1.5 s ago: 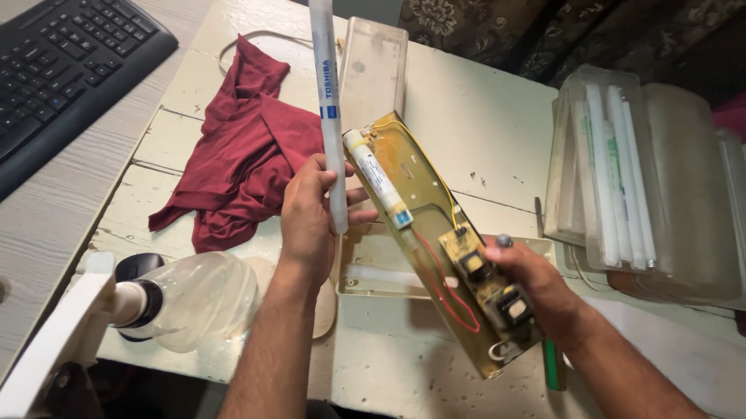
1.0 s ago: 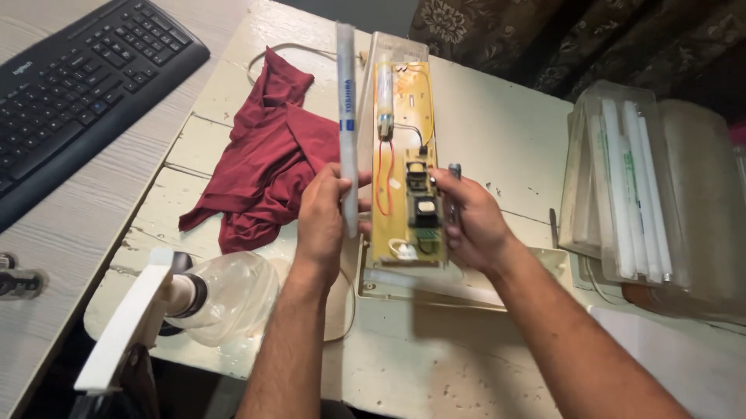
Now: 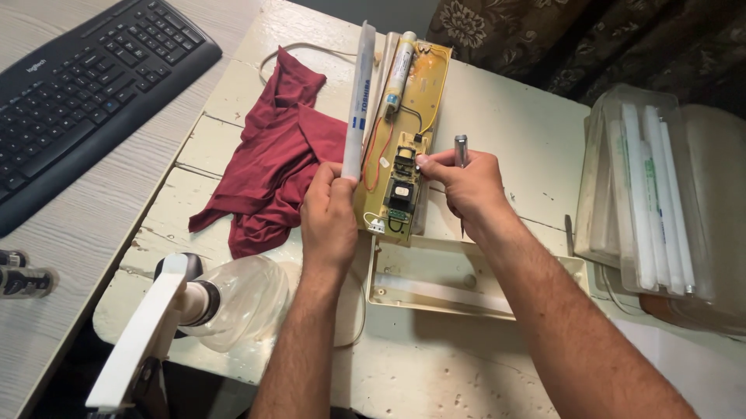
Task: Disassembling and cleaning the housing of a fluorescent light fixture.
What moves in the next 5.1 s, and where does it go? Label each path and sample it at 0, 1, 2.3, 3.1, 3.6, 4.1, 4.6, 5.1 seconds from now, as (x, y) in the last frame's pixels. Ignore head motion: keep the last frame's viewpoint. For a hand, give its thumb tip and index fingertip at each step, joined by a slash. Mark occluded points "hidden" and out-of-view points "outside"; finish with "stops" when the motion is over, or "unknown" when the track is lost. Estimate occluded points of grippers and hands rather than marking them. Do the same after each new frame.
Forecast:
white Toshiba fluorescent tube: (358, 119) (474, 123) (678, 198) (704, 209) stops
white Toshiba fluorescent tube: (441, 292) (441, 292) (468, 298) (568, 314) (508, 235) (508, 236) (565, 203) (702, 210)
clear tester screwdriver: (462, 172) (499, 189) (725, 211) (666, 368) (630, 297) (642, 300) (694, 298) outside
left hand: (345, 175)/(353, 183) (447, 199)/(442, 196) (450, 310)/(449, 291) (528, 312)/(540, 298) (499, 243)/(489, 204) (489, 238)/(478, 208) (525, 275)/(515, 240) (470, 317)/(475, 321)
right hand: (421, 160)/(425, 168) (460, 166)/(446, 175) (672, 213)/(711, 215) (565, 350)/(583, 299) (585, 289)/(568, 272) (599, 287)/(582, 284) (661, 262)/(639, 252) (706, 253)/(724, 256)

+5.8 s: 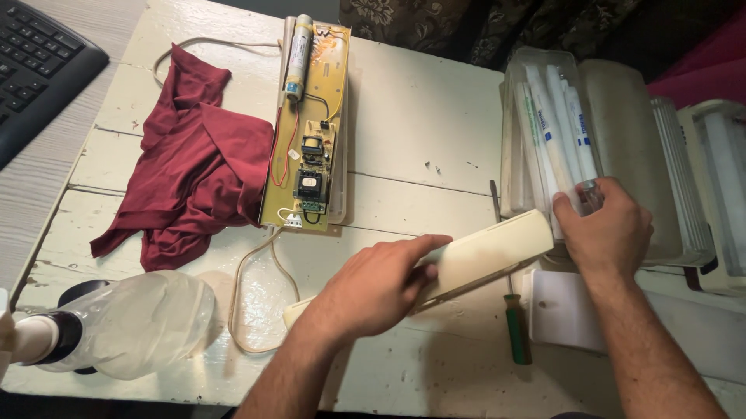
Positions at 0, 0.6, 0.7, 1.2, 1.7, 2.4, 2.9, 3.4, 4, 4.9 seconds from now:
cream plastic fixture housing: (425, 277) (399, 283) (398, 283) (393, 277) (395, 283) (392, 285) (395, 294) stops
clear tester screwdriver: (589, 196) (589, 196) (590, 196) (590, 196) (448, 264) (480, 226) (506, 227) (503, 279) hidden hidden
dark red cloth: (192, 165) (192, 165) (192, 165) (192, 165) (192, 165) (189, 158) (184, 158) (159, 223) (386, 359) (371, 279)
left hand: (432, 269)/(447, 243) (437, 295)/(420, 239) (434, 295)/(420, 233) (411, 248)/(403, 246) (418, 253)/(408, 244) (214, 178)/(205, 162) (214, 177)/(211, 165) (216, 335)/(191, 344) outside (391, 330)/(391, 284)
right hand: (560, 197)/(583, 192) (555, 197)/(579, 182) (555, 195)/(579, 182) (556, 183)/(575, 169) (435, 315)/(417, 235) (458, 242)/(465, 210) (515, 243)/(519, 229) (498, 298)/(519, 271) (499, 273)/(516, 277) (466, 336)/(464, 296)

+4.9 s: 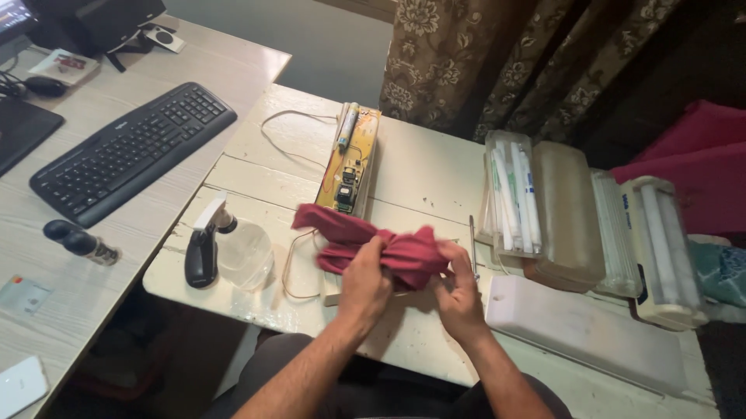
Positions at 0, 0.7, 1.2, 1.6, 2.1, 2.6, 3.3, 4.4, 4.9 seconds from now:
cream plastic fixture housing: (390, 283) (392, 269) (392, 266) (398, 264) (397, 263) (401, 260) (398, 254) stops
dark red cloth: (379, 248) (390, 265) (346, 268) (358, 259) (382, 259) (390, 262) (443, 246) (446, 241) (422, 252)
left hand: (387, 271)/(390, 242) (359, 305)/(333, 242) (352, 295)/(335, 246) (357, 294)/(339, 243) (358, 297)/(338, 243) (360, 293)/(346, 237) (365, 284)/(343, 226) stops
right hand: (433, 277)/(432, 249) (389, 275)/(395, 256) (350, 279)/(347, 260) (350, 268)/(353, 256) (371, 272)/(384, 253) (381, 275)/(393, 252) (436, 247)/(447, 238) (437, 231)/(450, 232) (419, 245)/(433, 242)

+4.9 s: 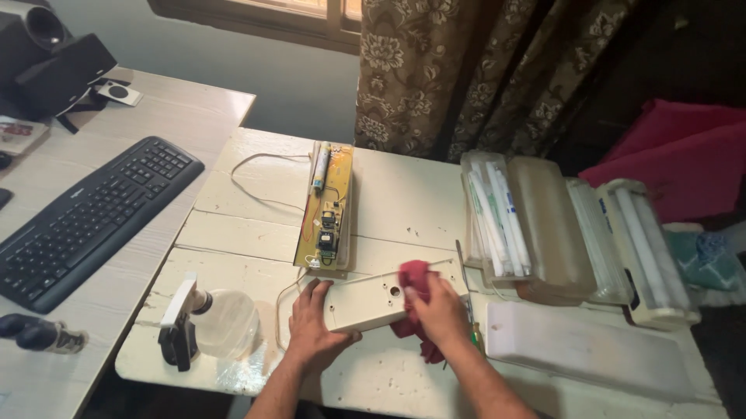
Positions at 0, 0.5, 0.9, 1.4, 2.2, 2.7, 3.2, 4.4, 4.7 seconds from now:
dark red cloth: (414, 293) (420, 295) (438, 284) (398, 285) (428, 271) (364, 309) (349, 313) (369, 307) (434, 285)
left hand: (357, 340)/(329, 279) (346, 351)/(323, 295) (340, 337)/(320, 290) (343, 340)/(337, 321) (342, 342)/(323, 309) stops
right hand: (409, 289)/(423, 282) (414, 295)/(426, 285) (437, 275)/(452, 263) (386, 284)/(401, 285) (420, 265)/(433, 269) (356, 313)/(366, 308) (340, 317)/(353, 309) (360, 312)/(372, 298) (426, 263)/(443, 259)

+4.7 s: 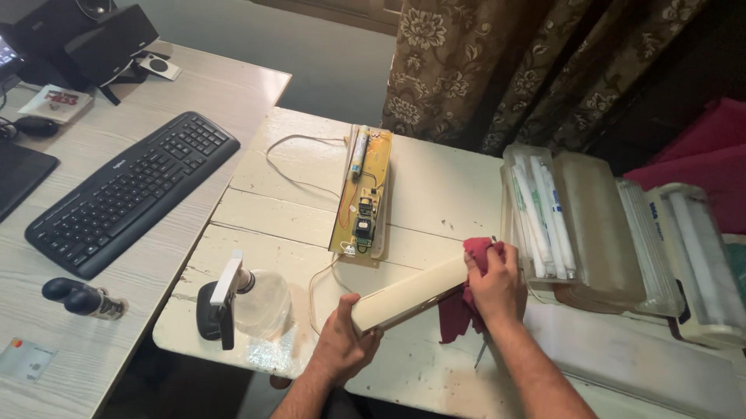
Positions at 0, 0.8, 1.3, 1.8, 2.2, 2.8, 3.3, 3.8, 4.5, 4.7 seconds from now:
cream plastic fixture housing: (422, 291) (418, 283) (461, 281) (451, 271) (475, 264) (478, 258) (487, 262) (483, 258) (456, 268) (463, 267)
dark red cloth: (470, 279) (405, 296) (488, 300) (493, 291) (501, 299) (510, 261) (526, 251) (518, 256) (486, 267) (507, 262)
left hand: (376, 331)/(358, 296) (377, 329)/(359, 294) (450, 307)/(451, 266) (470, 298)/(463, 253) (497, 280)/(483, 229) (493, 292)/(477, 250) (481, 300)/(476, 257) (477, 301)/(476, 250) (445, 314)/(431, 291) (435, 315)/(427, 297)
right hand: (463, 257)/(480, 254) (394, 295)/(417, 272) (460, 296)/(479, 260) (476, 273)/(483, 262) (502, 256)/(497, 245) (497, 250)/(506, 244) (512, 238)/(528, 237) (507, 232)/(520, 228) (464, 280)/(484, 250) (484, 263)/(507, 244)

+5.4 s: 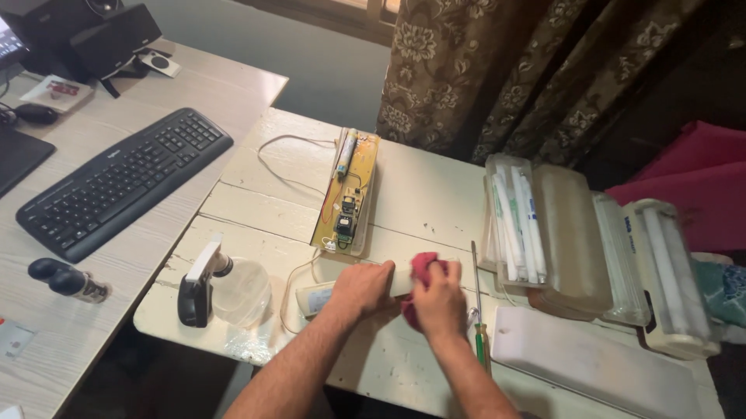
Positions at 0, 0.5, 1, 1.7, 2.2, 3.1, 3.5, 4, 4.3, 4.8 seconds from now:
cream plastic fixture housing: (379, 287) (384, 283) (383, 282) (384, 281) (384, 279) (387, 300) stops
dark red cloth: (422, 277) (448, 275) (404, 276) (348, 296) (405, 274) (403, 309) (415, 346) (417, 318) (395, 322) (419, 310)
left hand: (393, 306)/(382, 277) (394, 299)/(383, 275) (390, 297)/(380, 272) (339, 320)/(327, 287) (337, 316)/(330, 289) (335, 355)/(318, 322) (323, 353)/(312, 280) (333, 345)/(313, 284) stops
right hand: (414, 279)/(426, 270) (439, 262)/(452, 261) (396, 276)/(408, 271) (343, 305)/(349, 290) (400, 277)/(409, 266) (394, 303)/(407, 285) (396, 326)/(401, 315) (382, 298)/(386, 295) (343, 304)/(342, 299) (407, 295)/(405, 288)

